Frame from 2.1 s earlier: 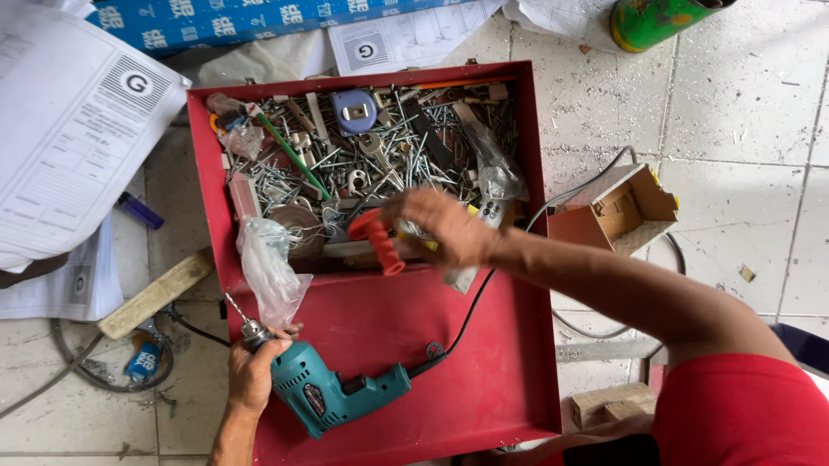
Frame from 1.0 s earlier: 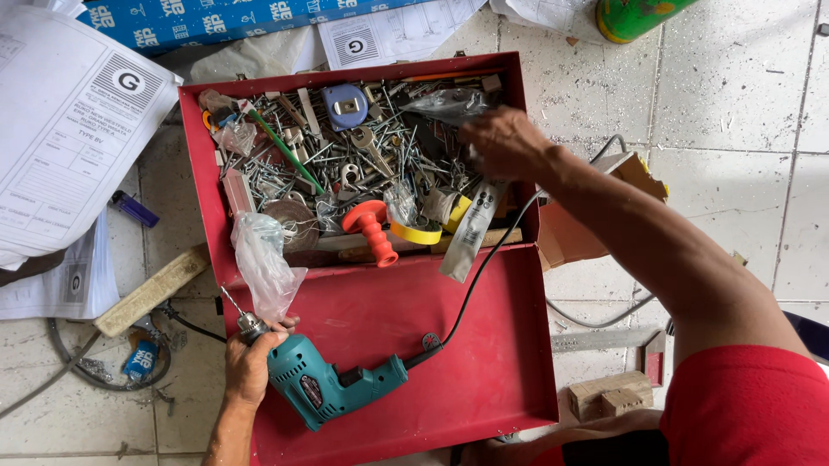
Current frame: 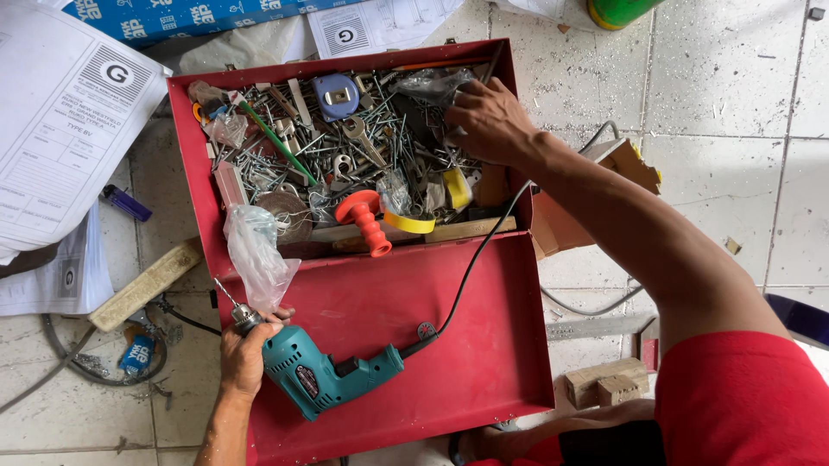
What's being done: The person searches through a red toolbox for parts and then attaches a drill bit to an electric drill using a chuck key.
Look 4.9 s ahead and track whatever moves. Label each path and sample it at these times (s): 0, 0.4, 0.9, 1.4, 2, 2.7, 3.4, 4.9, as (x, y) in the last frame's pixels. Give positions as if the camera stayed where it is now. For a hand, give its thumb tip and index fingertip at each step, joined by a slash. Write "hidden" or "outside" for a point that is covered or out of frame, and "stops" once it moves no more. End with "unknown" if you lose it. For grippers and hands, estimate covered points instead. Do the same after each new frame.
yellow tape roll: (409, 221) (409, 221) (409, 221) (409, 221) (409, 221) (409, 221) (409, 221) (461, 123)
long flat plastic sleeve with label: (423, 165) (394, 111) stops
small crumpled clear bag: (394, 193) (394, 193) (394, 193) (394, 193) (394, 193) (394, 193) (394, 193) (436, 112)
small yellow box: (457, 188) (457, 188) (462, 99) (466, 94) (445, 123) (445, 123) (445, 123) hidden
right hand: (447, 145)/(455, 130) (444, 184)/(434, 157) (449, 125)/(447, 90) (486, 74)/(478, 86) (476, 93)/(471, 83) (450, 132)/(440, 101) (450, 131)/(443, 108) (478, 125)/(461, 84)

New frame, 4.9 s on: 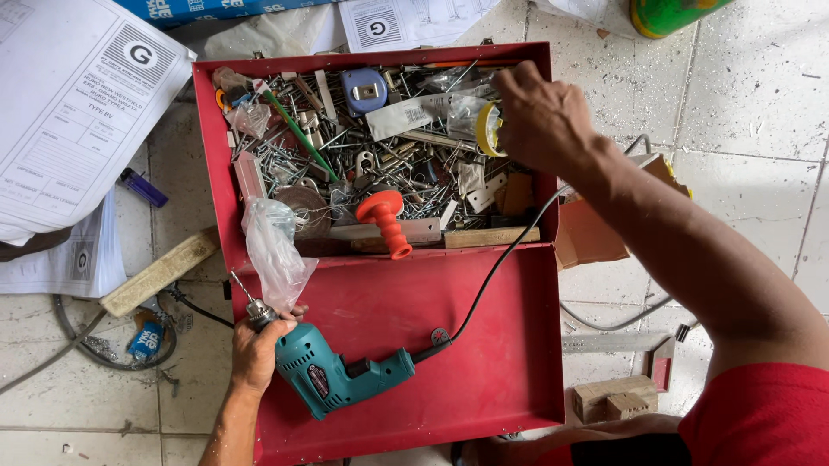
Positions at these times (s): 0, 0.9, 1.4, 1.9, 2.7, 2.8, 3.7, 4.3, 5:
teal electric drill: (319, 371) (318, 372) (319, 371) (319, 371) (322, 373) (321, 372) (315, 374) (260, 412) (254, 396)
yellow tape roll: (488, 129) (519, 119) (536, 113) stops
small crumpled clear bag: (465, 116) (492, 100) (506, 92) stops
left hand: (291, 330)/(297, 327) (291, 332)/(296, 328) (290, 334)/(296, 330) (290, 332)/(297, 330) (293, 333)/(296, 332) (293, 332)/(295, 332) (292, 334)/(294, 336) (273, 360)/(270, 360) (240, 345)/(261, 335)
right hand: (507, 133)/(494, 90) (475, 102)/(467, 99) (465, 166)/(467, 139) (487, 163)/(480, 163) (450, 187)/(424, 177) (463, 189)/(424, 182) (340, 170)/(336, 151) (336, 186)/(332, 184) (298, 294)/(290, 290)

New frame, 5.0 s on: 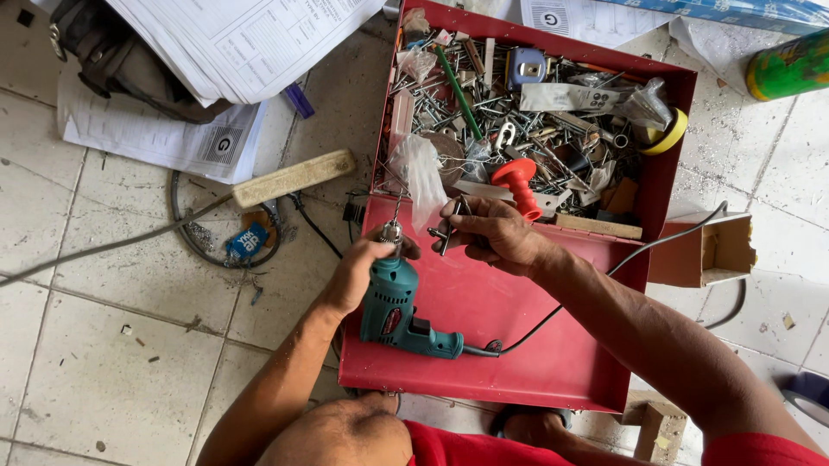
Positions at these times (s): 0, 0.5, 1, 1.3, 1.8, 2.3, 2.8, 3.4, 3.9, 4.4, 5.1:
teal electric drill: (395, 308) (394, 312) (395, 315) (397, 317) (409, 320) (412, 333) (407, 330) (416, 336) (429, 341) (432, 340) (432, 327)
metal chuck key: (442, 234) (428, 250) (418, 243) (417, 243) (410, 244) (414, 249) (419, 254) hidden hidden hidden hidden
thin silver drill bit: (398, 205) (397, 211) (400, 214) (400, 219) (396, 220) (393, 222) (390, 223) (421, 231) hidden hidden hidden
left hand: (396, 257)/(410, 255) (390, 258)/(401, 258) (401, 263)/(396, 257) (406, 266)/(399, 258) (389, 261)/(403, 245) (393, 268)/(393, 267) (380, 265)/(383, 261) (414, 282)/(401, 267) (411, 275)/(420, 273) (418, 272)/(433, 275) (425, 266)/(435, 268)
right hand: (454, 227)/(446, 221) (438, 241)/(432, 236) (427, 234)/(422, 232) (420, 235)/(410, 229) (413, 208)/(404, 224) (400, 259)/(397, 253) (422, 281)/(421, 285) (419, 244)/(417, 240) (626, 161)/(657, 187) (737, 235)/(742, 241) (490, 153)/(498, 124)

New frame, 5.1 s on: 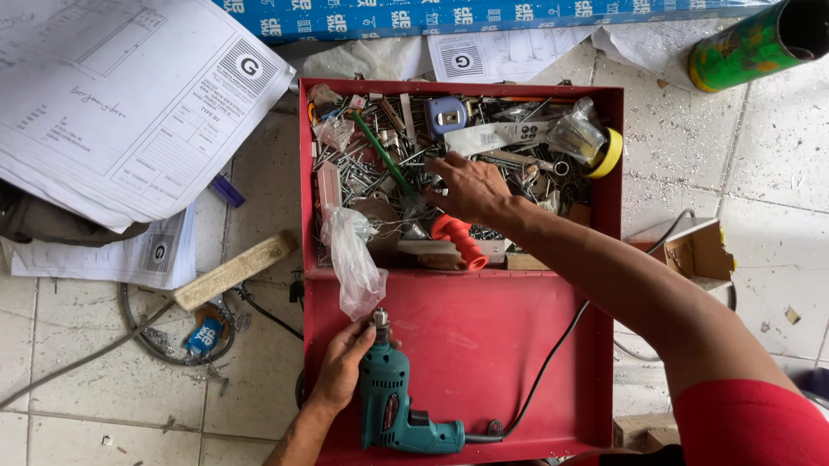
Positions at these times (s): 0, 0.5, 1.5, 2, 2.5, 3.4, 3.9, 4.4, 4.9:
long flat plastic sleeve with label: (499, 136) (503, 165) (510, 223) (509, 238) (501, 197) (511, 205) stops
long dark drill bit: hidden hidden hidden hidden hidden (505, 235) (504, 244) (501, 235) (479, 272)
blue tape measure: (447, 116) (448, 123) (400, 190) stops
right hand: (425, 206)/(431, 172) (446, 153)/(453, 108) (529, 219)/(513, 211) (536, 222)/(529, 190) (535, 167)/(536, 159) (511, 233)/(504, 223) (508, 238)/(505, 226) (503, 229)/(501, 222) (494, 250)/(500, 252)

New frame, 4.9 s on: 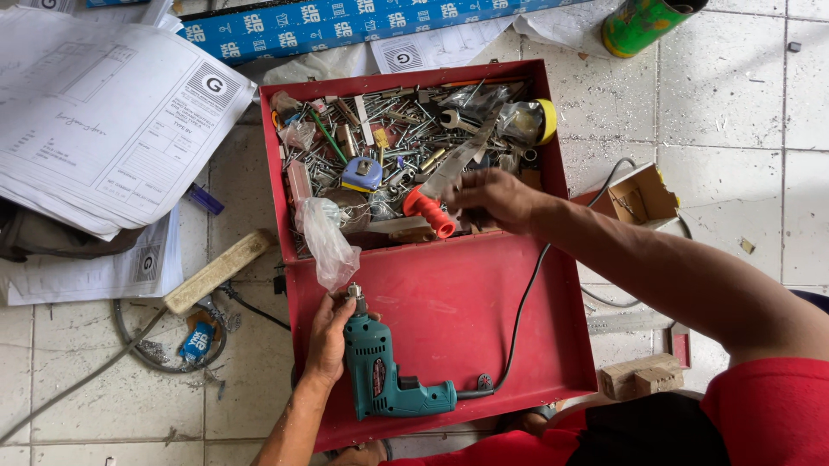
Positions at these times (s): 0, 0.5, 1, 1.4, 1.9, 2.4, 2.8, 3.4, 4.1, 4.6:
teal electric drill: (377, 368) (379, 372) (384, 377) (387, 377) (387, 381) (390, 381) stops
long dark drill bit: (438, 230) (427, 264) (379, 292) (372, 289) (364, 285) (364, 288) (365, 284) (363, 286) (365, 281) (371, 275)
left hand: (356, 307)/(357, 302) (362, 314)/(360, 307) (381, 333)/(369, 322) (359, 324)/(364, 324) (377, 333)/(375, 322) (367, 331)/(364, 324) (373, 334)/(375, 323) (372, 329)/(372, 324) (380, 331)/(370, 322) (382, 332)/(372, 319)
right hand: (449, 209)/(455, 210) (439, 272)/(431, 270) (385, 285)/(386, 286) (369, 265)/(379, 277) (353, 276)/(362, 280) (350, 279)/(359, 284) (352, 272)/(379, 278) (354, 287)/(362, 294) (350, 281)/(365, 294) (358, 276)/(372, 288)

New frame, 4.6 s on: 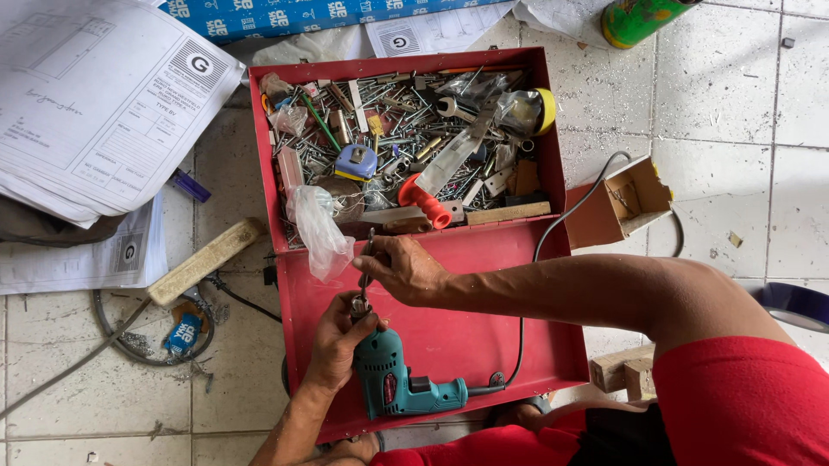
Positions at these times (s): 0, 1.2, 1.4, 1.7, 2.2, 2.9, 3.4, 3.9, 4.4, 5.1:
long dark drill bit: (367, 265) (357, 269) (357, 269) (355, 276) (346, 273) (345, 285) (352, 275) stops
left hand: (377, 323)/(366, 311) (367, 315)/(365, 312) (371, 317)/(364, 312) (376, 318)/(360, 312) (373, 325)/(353, 316) (381, 328)/(349, 333) (384, 323)/(364, 328) stops
right hand: (354, 266)/(367, 279) (343, 272)/(360, 284) (344, 272)/(357, 284) (342, 277)/(363, 284) (336, 284)/(353, 292) (335, 298)/(352, 303) (348, 289)/(362, 295) (345, 292)/(354, 303) (343, 289)/(353, 300) (344, 306)/(349, 313)

